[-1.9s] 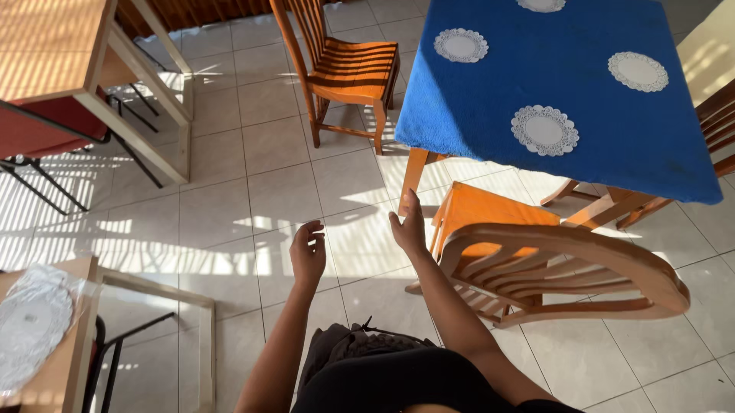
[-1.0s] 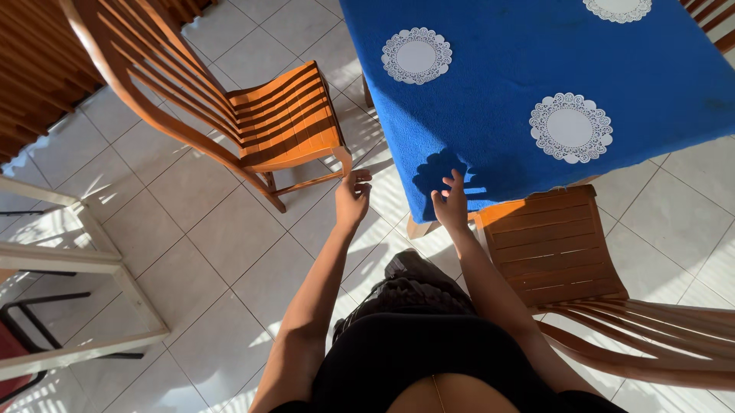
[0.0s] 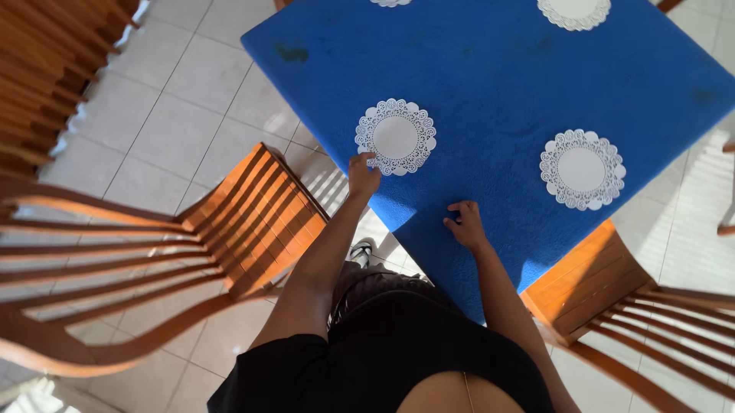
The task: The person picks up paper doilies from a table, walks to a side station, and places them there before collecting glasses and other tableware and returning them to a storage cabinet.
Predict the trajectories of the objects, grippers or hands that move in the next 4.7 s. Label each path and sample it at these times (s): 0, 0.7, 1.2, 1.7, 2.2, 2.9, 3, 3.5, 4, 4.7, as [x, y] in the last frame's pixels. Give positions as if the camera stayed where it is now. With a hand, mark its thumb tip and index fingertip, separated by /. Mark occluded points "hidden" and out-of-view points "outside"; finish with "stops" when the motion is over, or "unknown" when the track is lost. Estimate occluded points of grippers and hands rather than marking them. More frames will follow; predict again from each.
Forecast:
white paper doily: [395, 137] [400, 134] [416, 128] [476, 180] [511, 208] [581, 174] [581, 173] [583, 172] [606, 145] [490, 83]
left hand: [376, 167]/[373, 153] [379, 133]/[365, 114] [389, 127]/[389, 112] [450, 170]/[455, 157] [474, 189]/[476, 181] [472, 181]/[468, 172] [472, 181]/[468, 172] [473, 181]/[467, 172] [474, 175]/[472, 167] [462, 87]/[466, 80]
right hand: [444, 220]/[450, 207] [446, 213]/[454, 206] [446, 212]/[453, 207] [525, 210]/[495, 200] [538, 225]/[537, 224] [615, 185]/[630, 185] [613, 186]/[632, 182] [613, 182]/[626, 184] [649, 142]/[655, 142] [527, 73]/[530, 74]

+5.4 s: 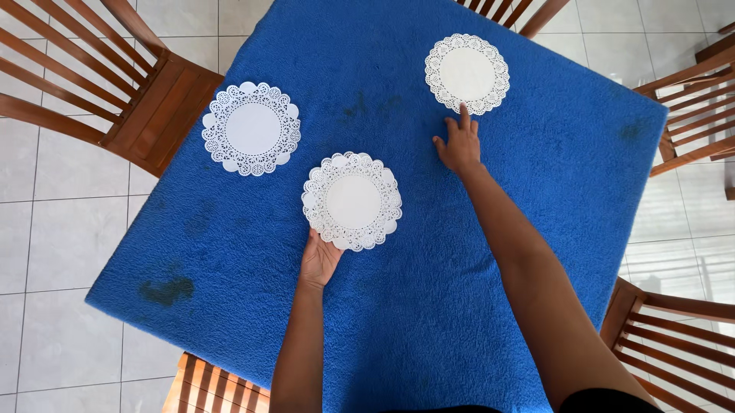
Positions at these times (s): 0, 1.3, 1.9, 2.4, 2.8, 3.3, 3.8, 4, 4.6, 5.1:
white paper doily: [466, 73] [360, 192] [365, 192] [373, 192] [370, 194] [372, 193] hidden hidden hidden hidden
white paper doily: [252, 128] [252, 128] [252, 128] [252, 128] [252, 128] [286, 154] [359, 206] [361, 205] [384, 257] [497, 321]
left hand: [316, 227]/[321, 206] [298, 225]/[321, 206] [331, 231]/[317, 208] [277, 199]/[271, 189] [273, 162]/[258, 155] [295, 180]/[284, 167] [355, 256]/[351, 241] [358, 263]/[353, 249] [338, 262]/[347, 254] [466, 310]/[466, 284]
right hand: [437, 140]/[448, 116] [364, 278]/[362, 248] [395, 228]/[406, 219] [387, 214]/[391, 203] [385, 213]/[390, 205] [393, 207]/[391, 203] [418, 193]/[390, 195] [391, 208]/[391, 200] [415, 259]/[414, 247] [527, 342]/[520, 336]

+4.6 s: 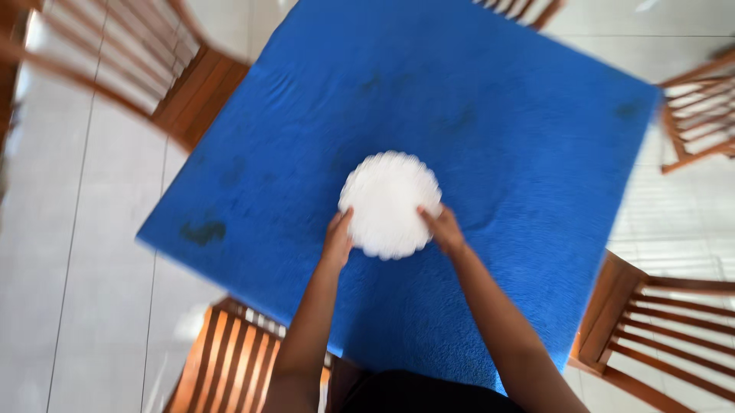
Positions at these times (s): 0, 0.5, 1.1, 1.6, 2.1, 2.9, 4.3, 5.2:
white paper doily: [390, 205] [488, 260] outside outside outside outside outside outside
left hand: [350, 207]/[358, 205] [461, 250]/[462, 230] outside outside outside outside outside outside
right hand: [418, 208]/[418, 202] [516, 282]/[511, 281] outside outside outside outside outside outside

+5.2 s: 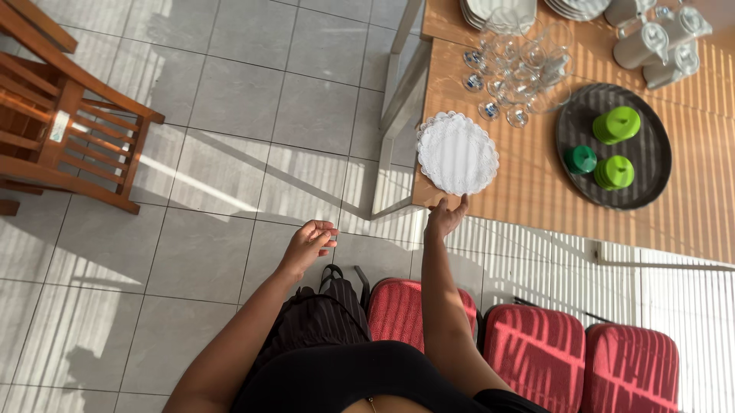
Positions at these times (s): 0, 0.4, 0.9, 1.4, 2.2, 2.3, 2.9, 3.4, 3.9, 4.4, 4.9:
left hand: [327, 232]/[331, 229] [194, 255]/[200, 249] outside outside outside outside outside outside unknown
right hand: [446, 201]/[466, 195] [274, 216]/[277, 196] outside outside outside outside outside outside unknown

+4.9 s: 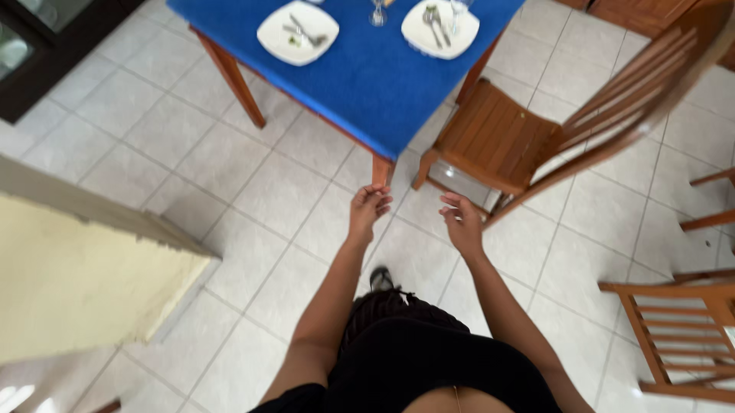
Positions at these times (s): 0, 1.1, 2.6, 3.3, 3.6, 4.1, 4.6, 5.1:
clear stemmed glass: [458, 14] [458, 14] outside [362, 46] [358, 50] [355, 48] [354, 57] [347, 89]
clear stemmed glass: [378, 10] [378, 10] [378, 10] [378, 10] [378, 10] [378, 2] [373, 7] [367, 27]
left hand: [379, 193]/[381, 187] [393, 67]/[393, 64] [382, 17]/[385, 18] [341, 15]/[355, 13] [337, 17]/[353, 9] [337, 14]/[352, 9] [336, 27]/[350, 21] [333, 66]/[345, 54]
right hand: [447, 209]/[448, 194] [451, 38]/[448, 31] outside outside/[353, 3] outside outside outside outside/[362, 13]

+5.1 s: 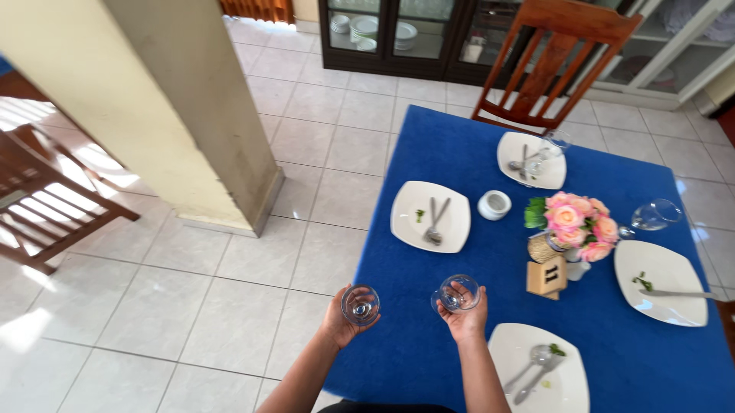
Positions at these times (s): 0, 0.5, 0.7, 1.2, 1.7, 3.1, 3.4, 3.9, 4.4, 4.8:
clear stemmed glass: [361, 306] [179, 391] outside outside outside outside outside outside outside outside
clear stemmed glass: [457, 294] [302, 330] [211, 355] outside outside outside outside outside outside outside
left hand: [348, 286]/[369, 292] [156, 379]/[181, 372] outside outside outside outside outside outside outside unknown
right hand: [485, 288]/[452, 285] [320, 314]/[294, 322] [221, 332]/[196, 352] outside outside outside outside outside outside outside

